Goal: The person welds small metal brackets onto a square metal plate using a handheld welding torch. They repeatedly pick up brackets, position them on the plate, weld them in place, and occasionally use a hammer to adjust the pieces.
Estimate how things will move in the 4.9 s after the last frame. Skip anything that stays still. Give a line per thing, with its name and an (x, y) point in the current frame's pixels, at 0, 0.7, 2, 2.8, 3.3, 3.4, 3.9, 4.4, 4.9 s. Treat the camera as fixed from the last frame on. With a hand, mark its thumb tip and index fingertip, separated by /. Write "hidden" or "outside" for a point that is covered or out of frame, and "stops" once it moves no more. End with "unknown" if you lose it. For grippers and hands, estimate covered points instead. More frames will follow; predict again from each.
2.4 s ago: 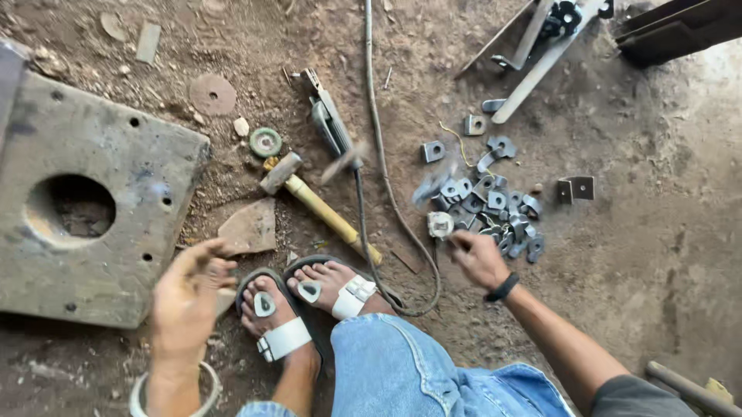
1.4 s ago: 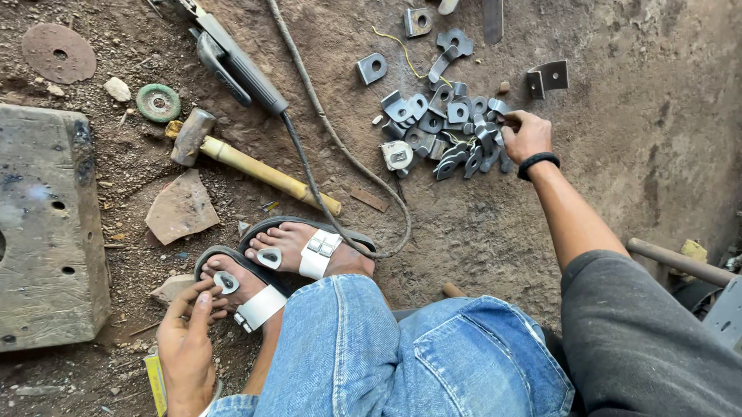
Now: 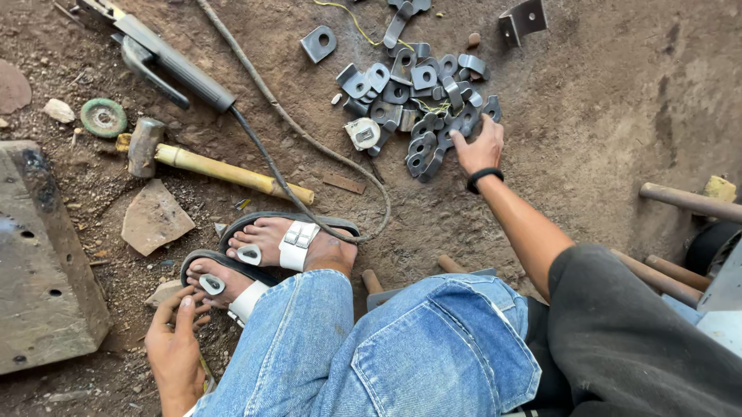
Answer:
stack of rounded metal brackets with a hole: (466, 122) (402, 172) (41, 346) (29, 351) (19, 364) (14, 367) (5, 377) (14, 362) outside
left hand: (187, 301)/(192, 290) (227, 289)/(229, 263) (45, 347)/(40, 324) (17, 378)/(1, 345) (7, 383)/outside (7, 385)/outside outside outside outside
right hand: (451, 135)/(481, 118) (389, 182)/(403, 158) (88, 355)/(12, 340) (75, 339)/(48, 330) (64, 341)/(35, 353) (58, 344)/(32, 356) (42, 361)/(17, 370) (60, 339)/(34, 321) (28, 362)/(3, 340)

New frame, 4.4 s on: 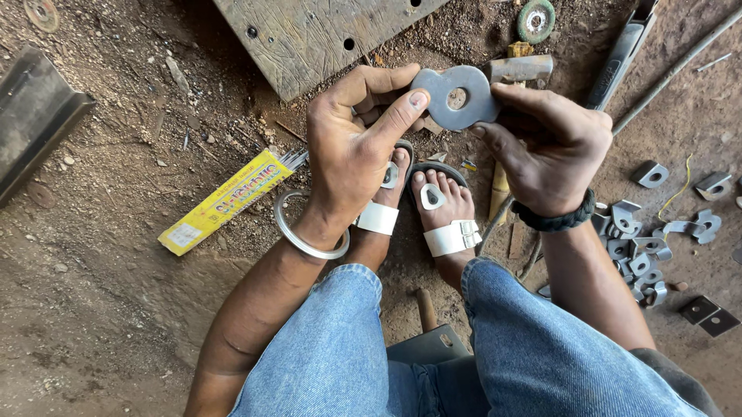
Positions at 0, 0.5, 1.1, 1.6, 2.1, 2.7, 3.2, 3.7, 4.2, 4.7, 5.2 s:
stack of rounded metal brackets with a hole: (456, 97) (463, 101) (446, 111) (415, 21) outside outside outside outside outside stops
gray welding electrode holder: (620, 60) (620, 60) (620, 60) (620, 60) (612, 46) (458, 36) (456, 39) (454, 41) (454, 41) (454, 40) (489, 36)
left hand: (421, 100)/(416, 77) (434, 126)/(431, 67) (439, 121)/(439, 92) unknown
right hand: (482, 122)/(500, 91) (490, 124)/(509, 90) (481, 117)/(491, 90) (586, 75)/(663, 47) (595, 79)/(596, 74) (422, 121)/(473, 53) (418, 120)/(466, 55) (415, 122)/(464, 58) (416, 120)/(466, 57) (418, 119)/(465, 55) (441, 114)/(492, 60)

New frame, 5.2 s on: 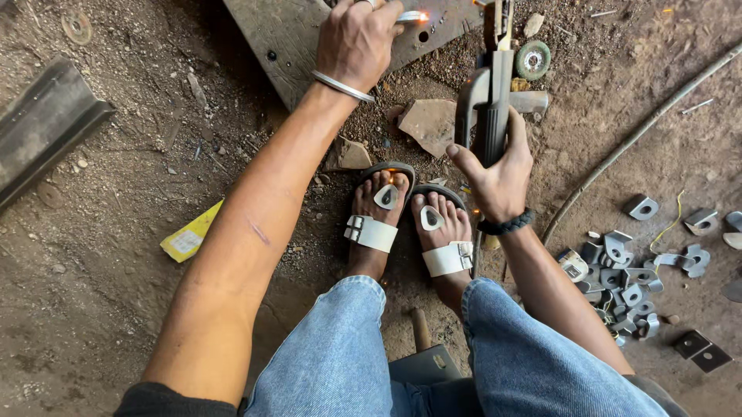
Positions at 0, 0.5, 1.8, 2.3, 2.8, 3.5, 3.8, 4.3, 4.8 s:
stack of rounded metal brackets with a hole: (409, 17) (398, 18) hidden hidden (428, 12) (426, 12) (433, 9) outside (444, 0)
gray welding electrode holder: (494, 88) (528, 96) (538, 70) (630, 114) (630, 114) (630, 114) (630, 114) (633, 103) (690, 76)
hammer with bamboo handle: (524, 114) (524, 114) (524, 114) (501, 144) (492, 57) (461, 59) (501, 111) (540, 133) (540, 133)
left hand: (397, 18)/(396, 13) (390, 23)/(391, 12) outside/(407, 13) outside/(410, 9) outside/(407, 9) outside/(405, 9) (420, 6)/(409, 15) (422, 4)/(414, 8) (431, 5)/(424, 9)
right hand: (453, 151)/(498, 108) (481, 154)/(528, 112) (515, 121)/(547, 94) (487, 164)/(512, 153) (487, 75)/(496, 60) (467, 89)/(471, 67) (482, 132)/(490, 127) (574, 143)/(614, 144) (637, 135)/(655, 111)

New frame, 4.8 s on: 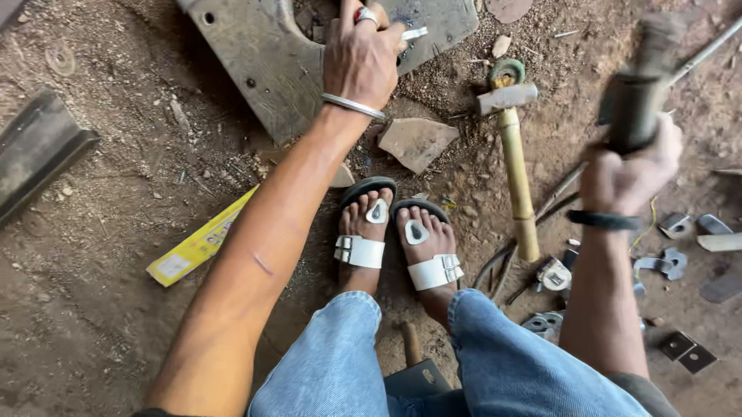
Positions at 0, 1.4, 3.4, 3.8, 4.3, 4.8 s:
stack of rounded metal brackets with a hole: (413, 34) hidden (300, 145) (289, 127) (326, 78) (315, 74)
gray welding electrode holder: (640, 93) (439, 109) (618, 154) stops
rusty flat metal bar: hidden hidden hidden (386, 86) (393, 40) (393, 40)
left hand: (401, 38)/(394, 42) (413, 29)/(421, 10) (296, 152)/(291, 137) (284, 143)/(283, 111) (341, 100)/(295, 56) (329, 93)/(283, 55)
right hand: (601, 147)/(615, 125) (431, 145)/(452, 100) unknown

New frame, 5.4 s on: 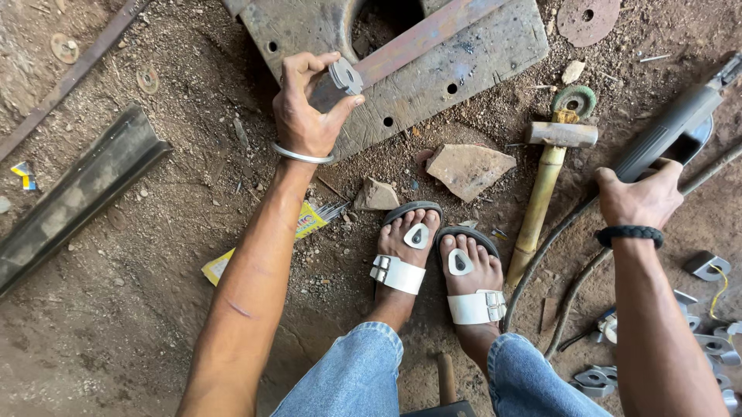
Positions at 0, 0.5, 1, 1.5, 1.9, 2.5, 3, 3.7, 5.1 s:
gray welding electrode holder: (672, 125) (692, 116) (481, 111) (438, 100) (402, 105) (399, 123) (398, 134) (391, 140) (414, 134)
left hand: (362, 97)/(320, 66) (364, 99)/(324, 69) (365, 102)/(328, 51) (364, 100)/(330, 46) (363, 100)/(332, 46) (361, 100)/(329, 43) (364, 100)/(334, 42) (343, 83)/(335, 39) (358, 105)/(329, 59)
right hand: (609, 175)/(656, 168) (633, 176)/(661, 166) (509, 147)/(511, 110) (464, 143)/(468, 104) (427, 184)/(455, 114) (439, 198)/(464, 139) (438, 210)/(467, 145) (438, 208)/(464, 146) (447, 202)/(477, 147)

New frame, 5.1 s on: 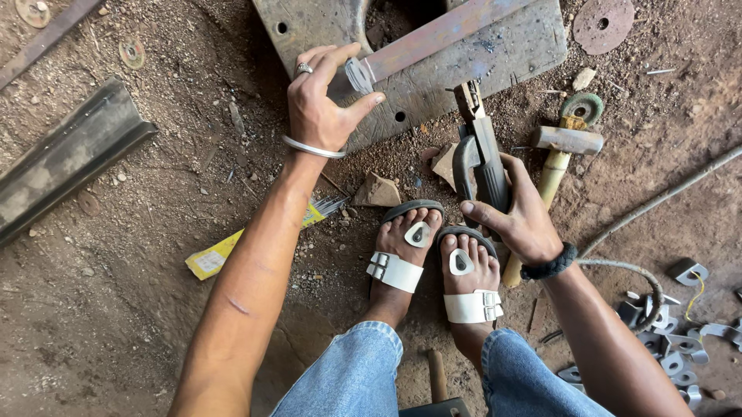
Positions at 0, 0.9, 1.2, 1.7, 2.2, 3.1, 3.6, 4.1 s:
stack of rounded metal brackets with a hole: (359, 75) (361, 69) (361, 67) (363, 67) (365, 66) (368, 61) (369, 59) (365, 66)
gray welding electrode holder: (483, 151) (477, 151) (475, 150) (478, 147) (463, 135) (422, 116) (423, 115) (484, 93)
left hand: (379, 101)/(355, 50) (378, 97)/(358, 39) (380, 98)/(358, 39) (374, 98)/(359, 38) (377, 92)/(359, 40) (376, 84)/(358, 45) (371, 83)/(357, 44) (375, 91)/(357, 42)
right hand: (463, 210)/(494, 155) (460, 211)/(488, 154) (457, 211)/(486, 154) (458, 208)/(488, 152) (444, 202)/(475, 140) (411, 179)/(432, 121) (411, 178)/(431, 123) (460, 148)/(481, 107)

